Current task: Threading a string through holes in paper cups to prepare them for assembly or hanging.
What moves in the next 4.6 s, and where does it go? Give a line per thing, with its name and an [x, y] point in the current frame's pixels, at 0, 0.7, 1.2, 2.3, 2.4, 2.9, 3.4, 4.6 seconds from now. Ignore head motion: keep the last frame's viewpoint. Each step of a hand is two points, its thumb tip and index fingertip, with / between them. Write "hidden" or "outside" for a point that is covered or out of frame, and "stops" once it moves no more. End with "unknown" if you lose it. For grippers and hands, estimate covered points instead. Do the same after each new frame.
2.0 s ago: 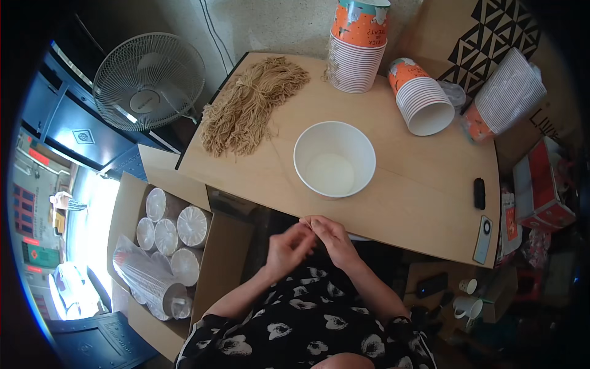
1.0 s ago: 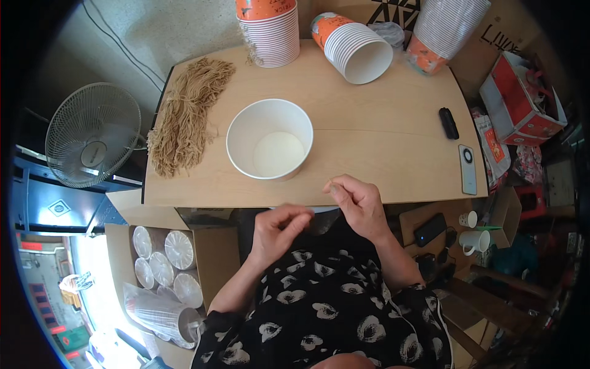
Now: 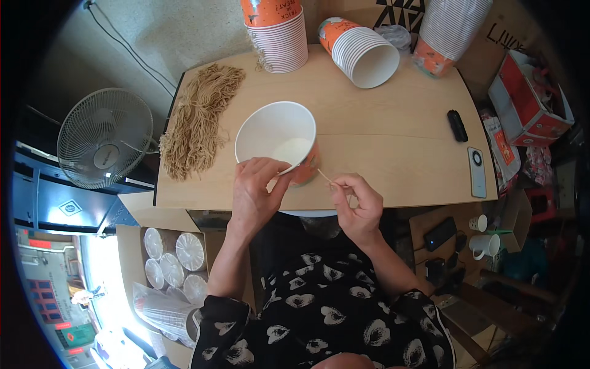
piece of tan twine: [329, 180] [306, 173] [320, 180] [353, 171] [357, 173] [373, 169] [368, 171] [343, 169]
left hand: [289, 176]/[287, 169] [287, 177]/[285, 170] [310, 188]/[311, 176] [324, 150]/[325, 139] [350, 151]/[350, 156] [370, 164]/[368, 179] [361, 170]/[360, 179] [329, 177]/[333, 169]
right hand: [333, 186]/[336, 182] [310, 177]/[312, 174] [321, 183]/[323, 177] [370, 168]/[368, 167] [372, 172]/[370, 170] [383, 162]/[378, 161] [377, 170]/[376, 167] [353, 162]/[352, 165]

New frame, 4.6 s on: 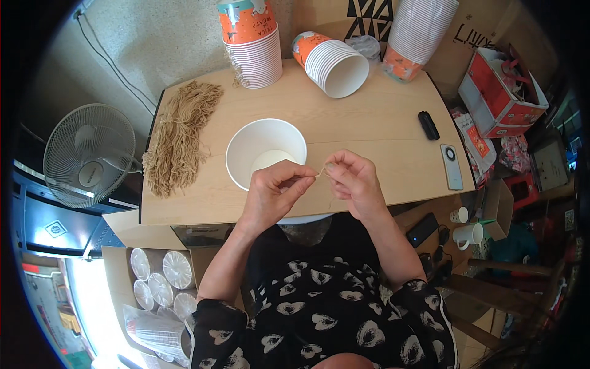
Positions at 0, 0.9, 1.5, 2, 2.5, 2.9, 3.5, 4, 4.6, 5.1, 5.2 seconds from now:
right hand: [330, 165]/[329, 168] [318, 169]/[318, 173] [320, 168]/[315, 169] [313, 183]/[318, 174] [316, 179]/[319, 174] [315, 179]/[320, 176] [317, 174]/[318, 176] [324, 177]/[319, 177] [320, 178]/[318, 176] stops

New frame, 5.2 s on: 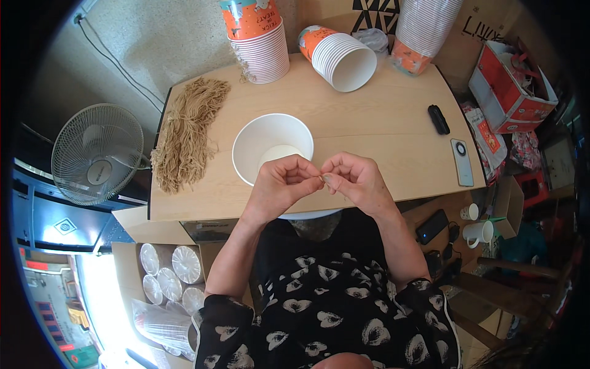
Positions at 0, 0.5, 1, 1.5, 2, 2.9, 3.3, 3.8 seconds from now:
piece of tan twine: [323, 176] [323, 177] [324, 178] [327, 176] [347, 190] [361, 155] [316, 118] [316, 118]
left hand: [320, 183]/[317, 178] [318, 183]/[315, 179] [319, 184]/[317, 178] [316, 180]/[321, 164] [328, 192]/[332, 187] [260, 186]/[257, 166] [348, 207]/[343, 178] [322, 211]/[321, 194]
right hand: [325, 177]/[323, 173] [329, 181]/[324, 173] [327, 178]/[325, 176] [334, 169]/[333, 171] [355, 192]/[359, 191] [425, 166]/[418, 157] [383, 162]/[377, 162] [363, 170]/[358, 171]

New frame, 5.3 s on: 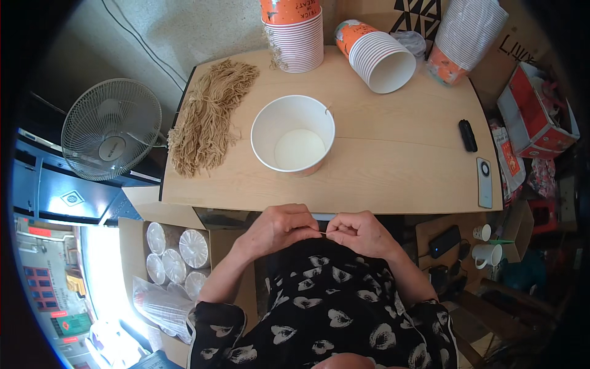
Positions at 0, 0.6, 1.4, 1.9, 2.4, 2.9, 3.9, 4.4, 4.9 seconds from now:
orange paper cup with white interior: [293, 136] [292, 138] [297, 145] [301, 146] [304, 150] [313, 153] stops
piece of tan twine: [324, 232] [434, 124] [330, 142] [340, 134] [344, 144] [354, 150] [343, 150] [346, 151] [351, 152]
left hand: [315, 234]/[313, 229] [263, 168]/[270, 164] [293, 161]/[296, 152] [302, 168]/[302, 159] [315, 185]/[319, 177] [323, 188]/[324, 183] [325, 179]/[324, 177] [329, 167]/[327, 171] [332, 156]/[332, 157]
right hand: [331, 233]/[334, 233] [455, 159]/[459, 153] [325, 176]/[327, 175] [325, 173]/[326, 174] [335, 187]/[339, 187] [334, 191]/[338, 190] [336, 189]/[338, 186] [340, 190]/[344, 187] [368, 182]/[366, 166]

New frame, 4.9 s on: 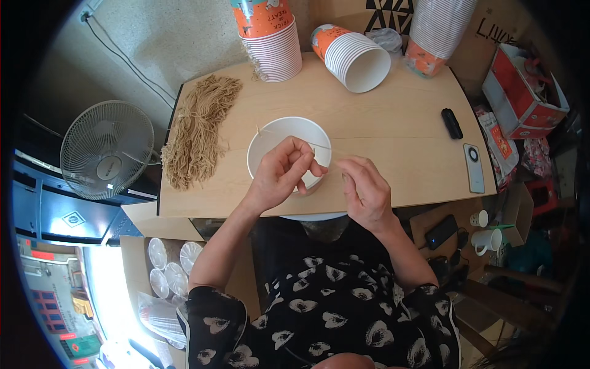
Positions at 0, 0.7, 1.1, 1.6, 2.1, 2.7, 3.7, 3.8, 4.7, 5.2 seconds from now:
orange paper cup with white interior: [289, 152] [289, 152] [289, 164] [298, 156] stops
piece of tan twine: [327, 150] [308, 175] [307, 168] [325, 188] [322, 168] [322, 164] [344, 166] [339, 165] [325, 155] [327, 160]
left hand: [309, 156]/[310, 157] [304, 174]/[310, 178] [308, 186]/[314, 187] [318, 187]/[324, 189] [324, 192]/[323, 190] [316, 180]/[322, 184] [339, 175]/[350, 174] [337, 175]/[346, 176] [320, 180]/[325, 179] [322, 185]/[327, 185]
right hand: [347, 177]/[342, 162] [340, 150]/[331, 138] [318, 190]/[320, 181] [332, 187]/[333, 186] [340, 183]/[342, 186] [337, 177]/[326, 177] [354, 156]/[348, 157] [352, 157]/[350, 160] [338, 161]/[342, 162] [337, 176]/[340, 175]

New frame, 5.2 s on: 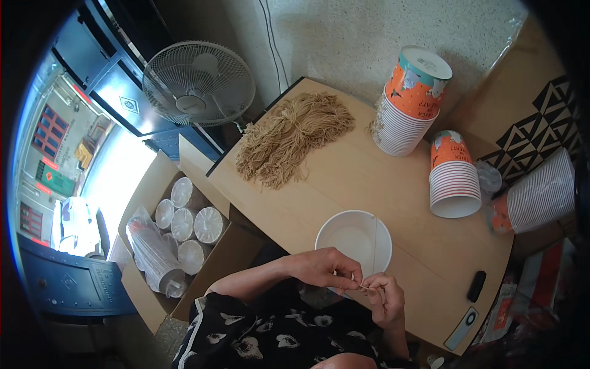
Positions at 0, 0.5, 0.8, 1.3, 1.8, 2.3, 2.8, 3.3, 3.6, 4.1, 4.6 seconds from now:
piece of tan twine: [373, 270] [370, 273] [372, 272] [367, 276] [363, 268] [364, 264] [364, 260] [361, 267] [362, 268] stops
left hand: [356, 287]/[358, 287] [357, 271]/[356, 282] [360, 278]/[358, 283] [350, 283]/[351, 283] [347, 273]/[351, 271] [343, 268]/[348, 268] [343, 266]/[346, 264] [343, 274]/[348, 269] [343, 277]/[348, 273] stops
right hand: [370, 288]/[372, 287] [375, 280]/[374, 280] [378, 278]/[376, 277] [373, 278]/[372, 280] [362, 267]/[360, 269] [356, 264]/[354, 267] [357, 284]/[362, 277] [352, 282]/[355, 282] [351, 283]/[355, 282] [356, 284]/[354, 280] [358, 278]/[356, 272]

